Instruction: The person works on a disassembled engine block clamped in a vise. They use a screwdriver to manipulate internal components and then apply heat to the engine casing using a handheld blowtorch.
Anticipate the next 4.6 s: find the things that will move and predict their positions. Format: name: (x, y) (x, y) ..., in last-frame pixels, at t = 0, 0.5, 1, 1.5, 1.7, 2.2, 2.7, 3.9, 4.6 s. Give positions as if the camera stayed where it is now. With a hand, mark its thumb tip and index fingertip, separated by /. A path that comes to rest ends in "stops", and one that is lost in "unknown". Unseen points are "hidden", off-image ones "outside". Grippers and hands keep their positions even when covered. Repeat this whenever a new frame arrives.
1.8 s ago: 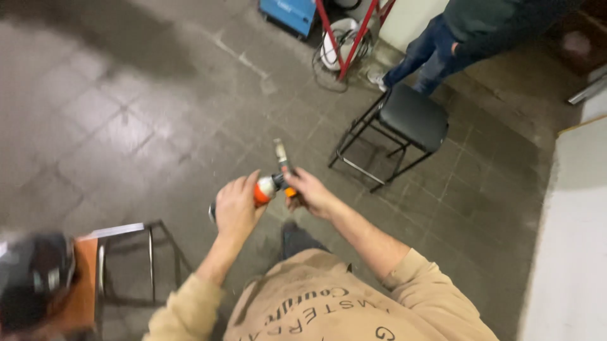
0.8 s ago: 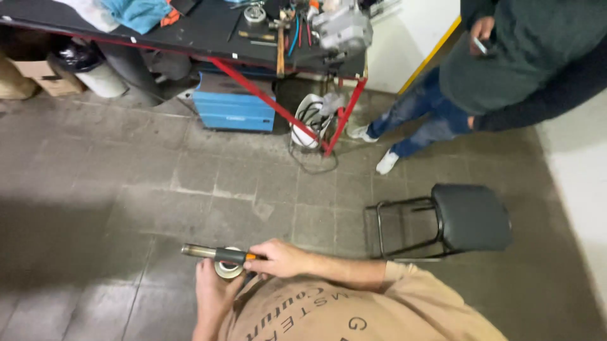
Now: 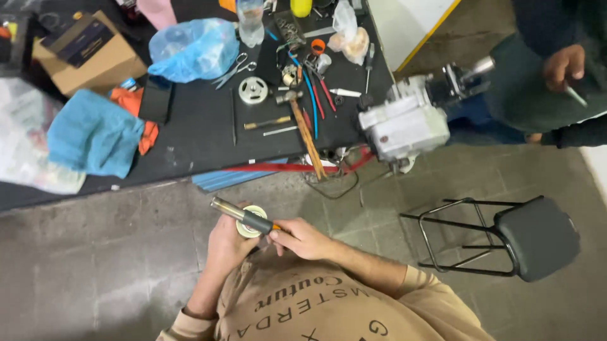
blowtorch with orange gas canister: (251, 222) (222, 120) (231, 93) (276, 88) (280, 88) (249, 98) (218, 92) (176, 88) (183, 88)
left hand: (259, 233)/(246, 204) (229, 146)/(231, 121) (236, 118)/(239, 96) (269, 115)/(280, 100) (275, 116)/(284, 97) (241, 130)/(257, 107) (220, 122)/(231, 100) (167, 110)/(167, 91) (174, 159)/(170, 153)
right hand: (271, 234)/(272, 242) (246, 143)/(246, 146) (249, 112)/(243, 122) (288, 103)/(273, 120) (291, 104)/(276, 119) (257, 110)/(250, 123) (229, 107)/(225, 114) (252, 155)/(260, 152) (224, 148)/(230, 140)

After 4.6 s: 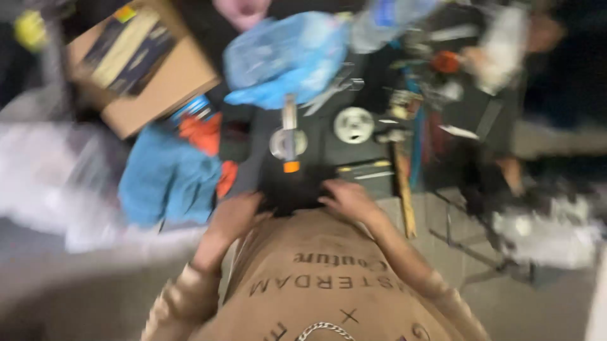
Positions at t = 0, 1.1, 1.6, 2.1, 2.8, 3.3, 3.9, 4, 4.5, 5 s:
left hand: (270, 215)/(260, 200) (268, 311)/(249, 300) outside outside outside outside outside outside outside outside
right hand: (322, 201)/(325, 186) (283, 253)/(277, 243) (233, 327)/(227, 316) outside/(185, 338) outside outside outside outside outside outside

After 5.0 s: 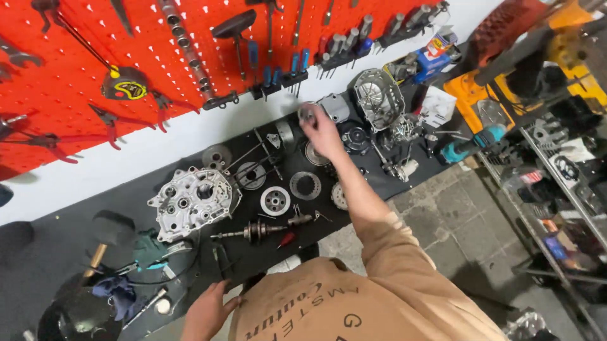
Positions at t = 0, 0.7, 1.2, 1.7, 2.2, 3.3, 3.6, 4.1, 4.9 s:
blue-handled flat screwdriver: (294, 68) (394, 35) (280, 157) (313, 97) hidden outside outside outside hidden
left hand: (239, 299)/(227, 281) (264, 293)/(249, 281) (270, 304)/(255, 291) outside/(238, 338) outside outside outside outside unknown
right hand: (302, 124)/(305, 106) (435, 39)/(434, 32) (286, 179)/(283, 175) (306, 97)/(304, 85) (316, 68)/(317, 60) outside outside outside unknown

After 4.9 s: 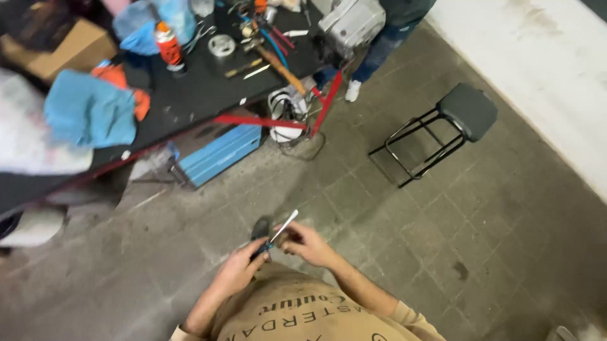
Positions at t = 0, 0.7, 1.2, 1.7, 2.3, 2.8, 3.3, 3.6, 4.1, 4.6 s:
blue-handled flat screwdriver: (274, 238) (289, 53) (317, 4) outside outside outside outside outside outside outside
left hand: (265, 256)/(263, 237) (285, 52)/(284, 58) (311, 5)/(312, 7) outside outside outside outside outside outside outside
right hand: (284, 247)/(277, 232) (376, 47)/(374, 50) (395, 29)/(397, 32) (395, 24)/(411, 23) (396, 31)/(409, 30) (395, 30)/(407, 29) (393, 27)/(402, 29) (392, 26)/(403, 26) stops

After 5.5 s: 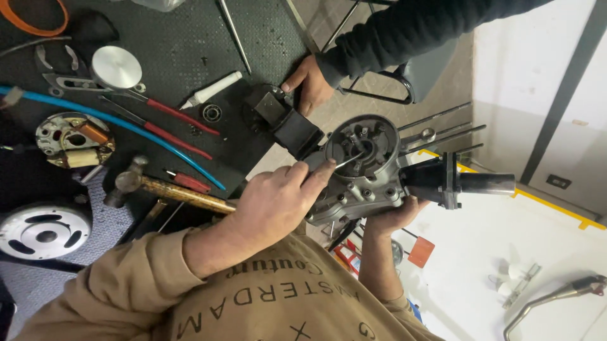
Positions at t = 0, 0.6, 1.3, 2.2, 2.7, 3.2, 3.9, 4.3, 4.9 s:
blue-handled flat screwdriver: (338, 166) (331, 144) (346, 125) (362, 104) (367, 95) (370, 95) (353, 121) (352, 95) (346, 96)
left hand: (312, 189)/(330, 161) (321, 149)/(317, 140) (363, 107)/(331, 94) (398, 75)/(377, 63) (402, 62)/(385, 59) (402, 59)/(382, 60) (377, 62)/(350, 77) (384, 49)/(357, 49) (364, 47)/(345, 42)
right hand: (410, 191)/(429, 176) (412, 194)/(430, 175) (411, 198)/(431, 176) (418, 201)/(420, 179) (416, 198)/(425, 176) (416, 194)/(428, 172) (417, 197)/(432, 174) (415, 200)/(429, 177) (414, 193)/(433, 172)

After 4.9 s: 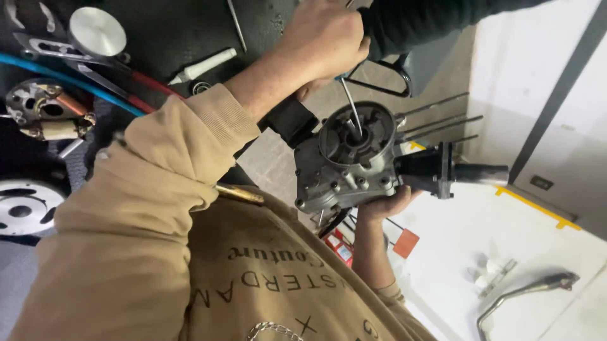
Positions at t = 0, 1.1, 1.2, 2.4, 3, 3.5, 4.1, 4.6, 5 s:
blue-handled flat screwdriver: (345, 89) (320, 153) (318, 156) (324, 147) (322, 141) (326, 142) (319, 127) (321, 132) (318, 156)
left hand: (366, 40)/(347, 34) (320, 166)/(299, 154) (320, 168)/(298, 156) (319, 146)/(291, 152) (314, 137)/(291, 136) (321, 143)/(295, 139) (316, 133)/(295, 114) (309, 139)/(295, 127) (309, 170)/(294, 167)

